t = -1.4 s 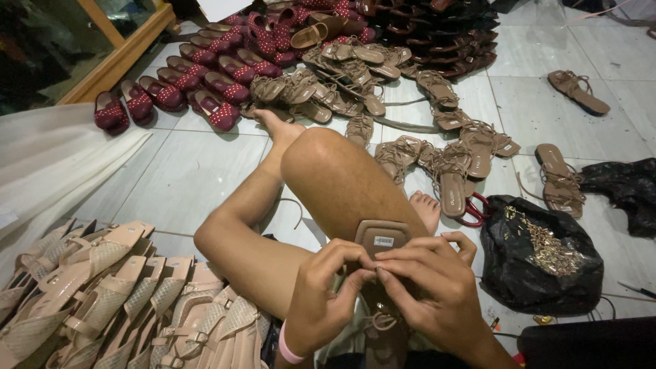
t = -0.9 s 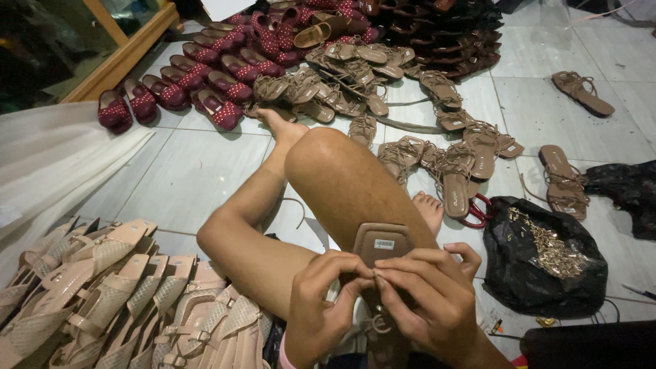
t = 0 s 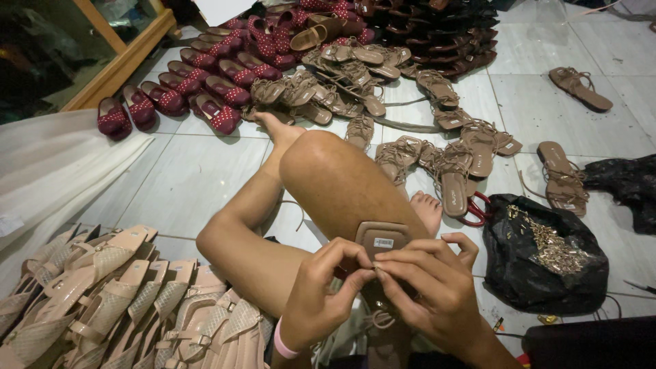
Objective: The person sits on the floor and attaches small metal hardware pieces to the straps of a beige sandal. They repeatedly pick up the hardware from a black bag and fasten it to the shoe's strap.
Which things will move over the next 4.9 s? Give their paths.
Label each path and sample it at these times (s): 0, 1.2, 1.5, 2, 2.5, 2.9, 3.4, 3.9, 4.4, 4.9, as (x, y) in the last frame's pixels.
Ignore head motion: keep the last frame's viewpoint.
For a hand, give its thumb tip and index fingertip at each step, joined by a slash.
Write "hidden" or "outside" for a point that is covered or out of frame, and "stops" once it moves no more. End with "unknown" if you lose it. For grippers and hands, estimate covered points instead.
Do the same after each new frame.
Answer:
left hand: (371, 272)/(365, 265) (360, 277)/(361, 269) (359, 275)/(362, 269) (363, 270)/(367, 260) (355, 264)/(360, 254) (365, 271)/(371, 258) (370, 280)/(370, 271) (371, 272)/(369, 270) (367, 276)/(367, 274) (357, 281)/(363, 267)

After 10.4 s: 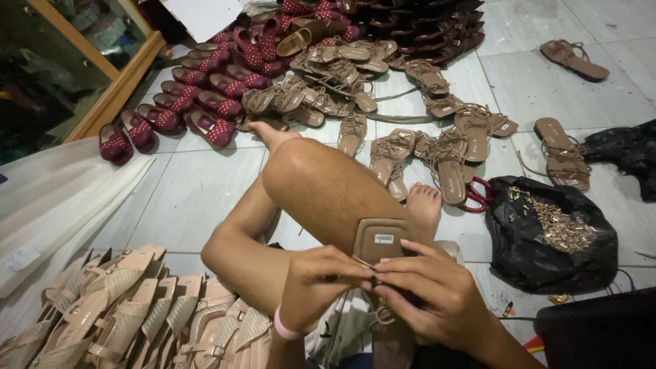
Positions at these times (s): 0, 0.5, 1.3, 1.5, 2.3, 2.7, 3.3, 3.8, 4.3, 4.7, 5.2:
left hand: (363, 281)/(367, 269) (374, 279)/(375, 268) (375, 278)/(378, 272) (375, 278)/(377, 271) (365, 276)/(357, 257) (365, 279)/(360, 261) (375, 282)/(367, 275) (373, 285)/(374, 285) stops
right hand: (381, 291)/(380, 277) (387, 286)/(386, 273) (391, 280)/(387, 269) (390, 283)/(389, 270) (393, 283)/(390, 269) (391, 279)/(392, 267) (390, 287)/(389, 273) (391, 287)/(389, 273) (394, 291)/(389, 275) (393, 289)/(390, 275) (399, 291)/(389, 273)

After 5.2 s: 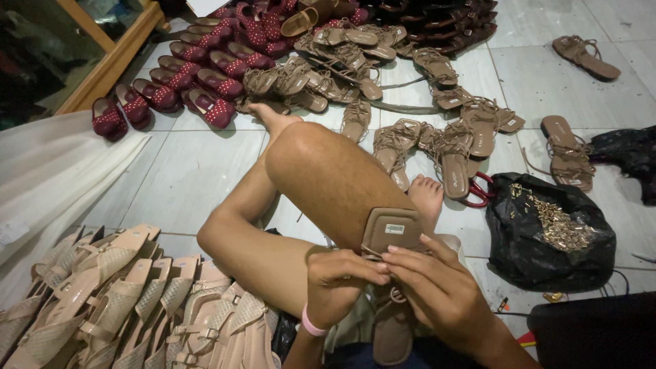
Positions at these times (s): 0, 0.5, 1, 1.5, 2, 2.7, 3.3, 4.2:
small gold metal lace tip: hidden hidden hidden (394, 267) (392, 267) (392, 268) (390, 265) (403, 255)
left hand: (373, 277)/(380, 276) (376, 274)/(383, 273) (379, 275)/(385, 272) (380, 268)/(380, 255) (368, 267)/(376, 261) (372, 269)/(379, 257) (375, 266)/(380, 254) (398, 268)/(397, 251)
right hand: (400, 283)/(392, 264) (402, 277)/(402, 257) (407, 279)/(399, 259) (410, 274)/(403, 255) (405, 274)/(398, 258) (408, 276)/(398, 257) (402, 274)/(396, 256) (412, 281)/(408, 259)

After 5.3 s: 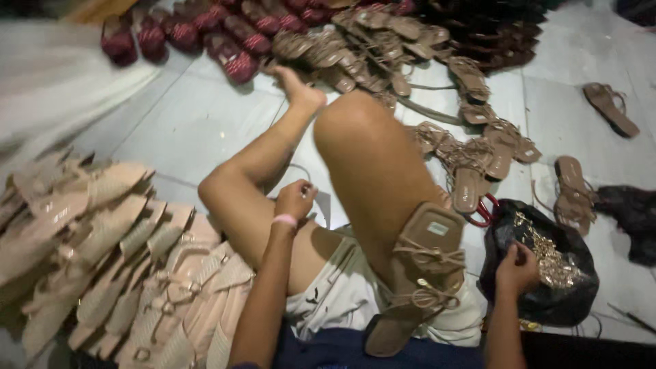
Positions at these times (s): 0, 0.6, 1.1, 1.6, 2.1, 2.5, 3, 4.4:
beige lace-strap sandal: (415, 281) (415, 281) (415, 281) (415, 281) (415, 281) (415, 281) (434, 324) (508, 304)
small gold metal lace tip: (421, 282) (421, 282) (421, 282) (421, 282) (421, 282) (421, 282) (444, 333) hidden
left hand: (324, 179)/(318, 177) (314, 183)/(316, 180) (326, 186)/(317, 179) (353, 178)/(353, 162) (367, 164)/(366, 159) (390, 173)/(386, 170) (389, 169)/(384, 167) (449, 258)/(447, 256)
right hand: (517, 221)/(522, 219) (524, 235)/(521, 230) (532, 247)/(524, 242) (525, 240)/(522, 234) (495, 292)/(493, 284) (462, 336)/(462, 331) (443, 334)/(477, 338) (484, 271)/(526, 300)

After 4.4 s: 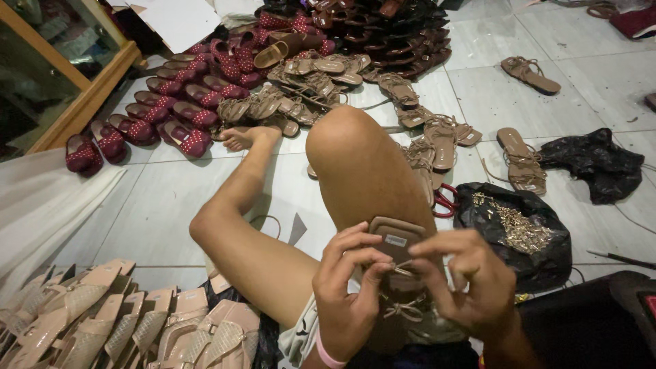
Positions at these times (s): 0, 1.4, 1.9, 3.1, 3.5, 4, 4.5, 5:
small gold metal lace tip: hidden (418, 268) (414, 264) (440, 272) (427, 278) (428, 278) (427, 277) (430, 283)
left hand: (385, 261)/(381, 260) (415, 279)/(407, 269) (412, 275)/(407, 262) (417, 289)/(410, 276) stops
right hand: (418, 263)/(454, 277) (430, 271)/(460, 281) (427, 268)/(460, 291) (448, 272)/(448, 267) (437, 279)/(438, 270) (436, 282)/(439, 272) (437, 278)/(447, 273) (437, 284)/(453, 283)

